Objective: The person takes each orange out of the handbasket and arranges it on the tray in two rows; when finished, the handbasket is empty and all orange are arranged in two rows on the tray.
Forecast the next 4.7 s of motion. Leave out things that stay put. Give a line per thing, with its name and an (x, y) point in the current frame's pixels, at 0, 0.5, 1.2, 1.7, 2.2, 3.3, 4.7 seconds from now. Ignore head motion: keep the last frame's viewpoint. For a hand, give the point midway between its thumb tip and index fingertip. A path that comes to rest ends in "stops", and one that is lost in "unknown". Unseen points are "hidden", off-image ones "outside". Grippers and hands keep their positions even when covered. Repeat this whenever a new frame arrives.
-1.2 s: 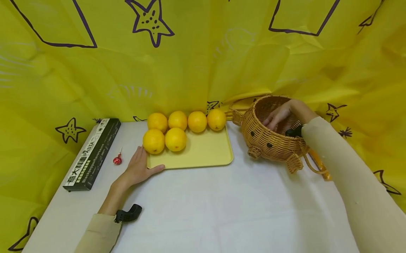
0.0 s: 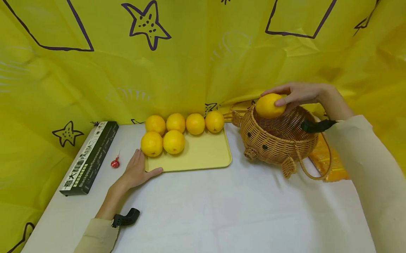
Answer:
orange: (270, 106) (254, 102) (233, 114) (220, 117) (203, 125) (195, 137) hidden
right hand: (272, 103) (261, 96) (237, 109) (224, 115) (204, 121) (195, 135) unknown

